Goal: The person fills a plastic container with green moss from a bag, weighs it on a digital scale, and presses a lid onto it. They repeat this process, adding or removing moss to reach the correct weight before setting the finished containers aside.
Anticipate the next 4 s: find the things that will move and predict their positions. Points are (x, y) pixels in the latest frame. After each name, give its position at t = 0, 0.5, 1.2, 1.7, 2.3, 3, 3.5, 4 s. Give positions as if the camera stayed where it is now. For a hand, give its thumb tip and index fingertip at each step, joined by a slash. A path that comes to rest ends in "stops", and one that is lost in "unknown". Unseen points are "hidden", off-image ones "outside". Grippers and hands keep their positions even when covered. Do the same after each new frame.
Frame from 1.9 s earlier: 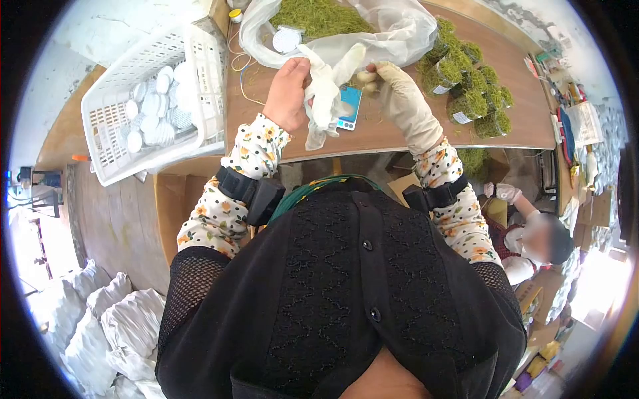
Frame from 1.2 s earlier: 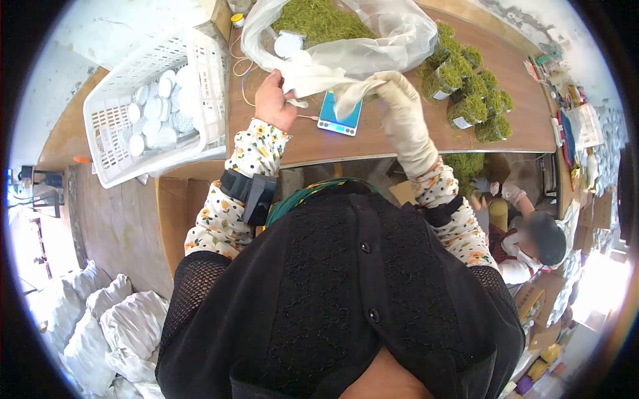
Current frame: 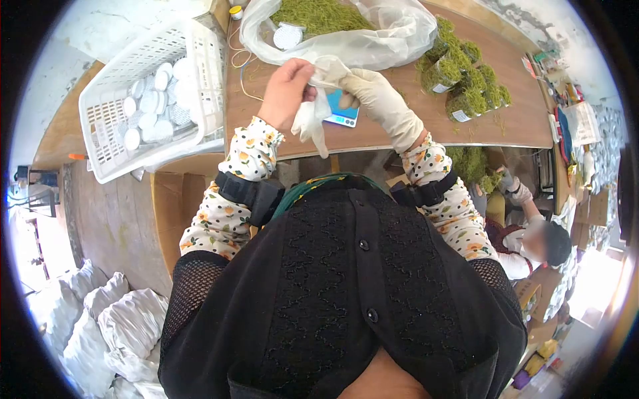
left hand: (313, 71)/(317, 72) (322, 93)/(330, 84) (278, 98)/(284, 81) (271, 101)/(267, 87) (284, 98)/(289, 84) (323, 56)/(325, 54) (298, 63)/(295, 37) (290, 37)/(286, 26)
right hand: (338, 77)/(335, 92) (337, 76)/(334, 88) (306, 126)/(309, 125) (282, 134)/(285, 132) (283, 117)/(289, 118) (305, 73)/(307, 69) (298, 70)/(304, 65) (295, 73)/(289, 71)

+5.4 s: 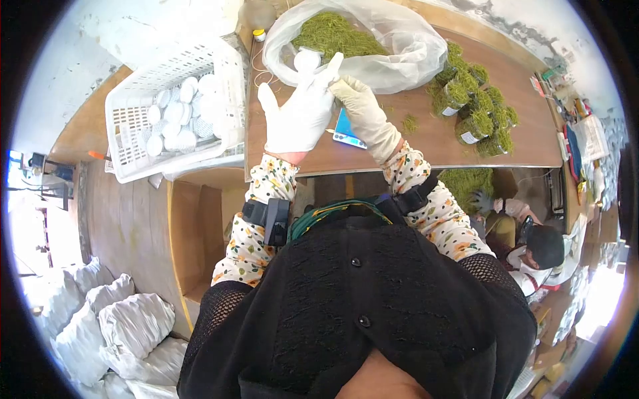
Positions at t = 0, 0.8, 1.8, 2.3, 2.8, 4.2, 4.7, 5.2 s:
left hand: (333, 104)/(324, 63) (247, 91)/(283, 58) (308, 82)/(296, 50) (306, 94)/(316, 70) (293, 101)/(291, 78) (274, 70)/(294, 56) (289, 64)/(290, 50) (235, 79)/(283, 40)
right hand: (333, 82)/(329, 85) (340, 74)/(337, 74) (318, 97)/(313, 92) (348, 89)/(348, 87) (340, 105)/(340, 102) (315, 128)/(312, 125) (307, 155)/(307, 150) (304, 162)/(297, 153)

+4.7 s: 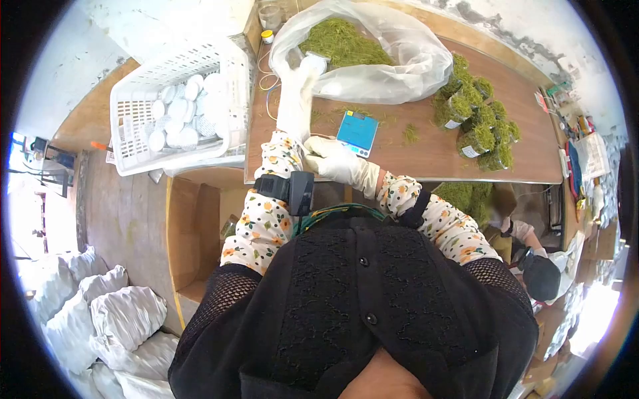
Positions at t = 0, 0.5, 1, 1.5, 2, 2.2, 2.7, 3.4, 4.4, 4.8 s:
left hand: (294, 70)/(297, 55) (240, 82)/(289, 46) (239, 89)/(297, 47) (308, 76)/(313, 46) (338, 91)/(337, 57) (266, 81)/(301, 55) (241, 82)/(259, 59) (298, 65)/(292, 56) (213, 82)/(229, 48) (225, 44)/(242, 18)
right hand: (307, 161)/(307, 156) (303, 168)/(297, 159) (348, 92)/(338, 91) (336, 102)/(332, 96) (339, 102)/(335, 100) (348, 97)/(345, 97) (324, 120)/(324, 113) (306, 136)/(302, 139) (282, 110)/(285, 99) (250, 154)/(250, 144)

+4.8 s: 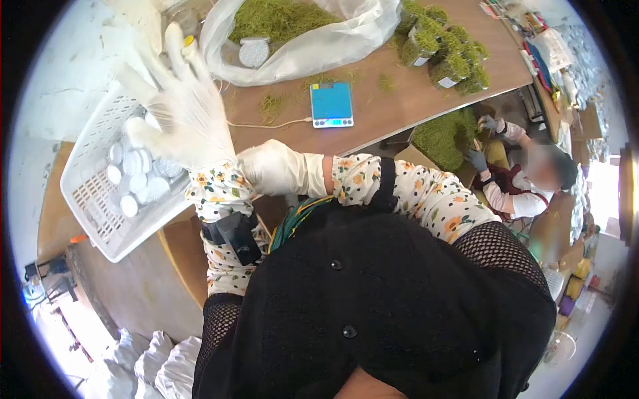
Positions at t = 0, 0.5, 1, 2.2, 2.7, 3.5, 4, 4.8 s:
clear plastic jar of moss: (450, 72) (450, 72) (450, 72) (450, 72) (394, 80) (403, 79) (329, 84) (292, 84)
left hand: (152, 82)/(160, 36) (232, 106)/(241, 92) (271, 83)/(272, 81) (250, 103)/(255, 96) (250, 111)/(257, 100) (254, 124)/(260, 114) (238, 144)/(243, 132) (301, 109)/(299, 101)
right hand: (241, 188)/(234, 176) (477, 69)/(474, 64) (484, 67)/(477, 65) (446, 69)/(455, 61) (393, 82)/(403, 66) (403, 81)/(405, 67) (333, 95)/(325, 81) (358, 89)/(350, 93)

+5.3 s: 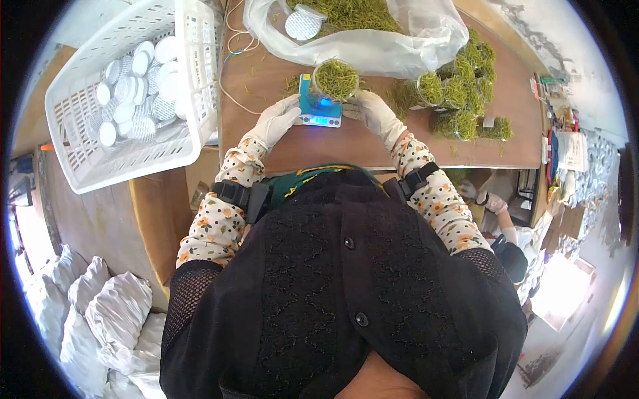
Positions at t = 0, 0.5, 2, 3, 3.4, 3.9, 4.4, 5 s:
clear plastic jar of moss: (332, 83) (332, 83) (332, 80) (336, 88) (348, 85) (337, 86) stops
left hand: (299, 111)/(299, 98) (251, 105)/(241, 79) (341, 106)/(306, 43) (346, 102)/(357, 47) (361, 96)/(373, 41) (320, 40)/outside (275, 87)/(241, 51) (346, 101)/(344, 41)
right hand: (354, 91)/(343, 92) (380, 20)/(394, 17) (362, 60)/(359, 45) (339, 87)/(328, 77) (383, 53)/(376, 44) (404, 68)/(396, 59) (372, 69)/(367, 54) (343, 80)/(327, 67)

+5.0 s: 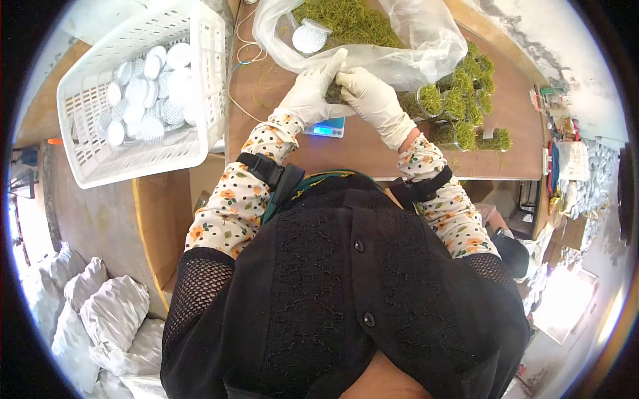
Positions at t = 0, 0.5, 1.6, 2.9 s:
left hand: (347, 110)/(345, 53) (354, 102)/(354, 54) (379, 93)/(373, 65) (322, 24)/(306, 4)
right hand: (344, 90)/(329, 77) (347, 89)/(339, 83) (422, 29)/(423, 19) (423, 99)/(422, 88)

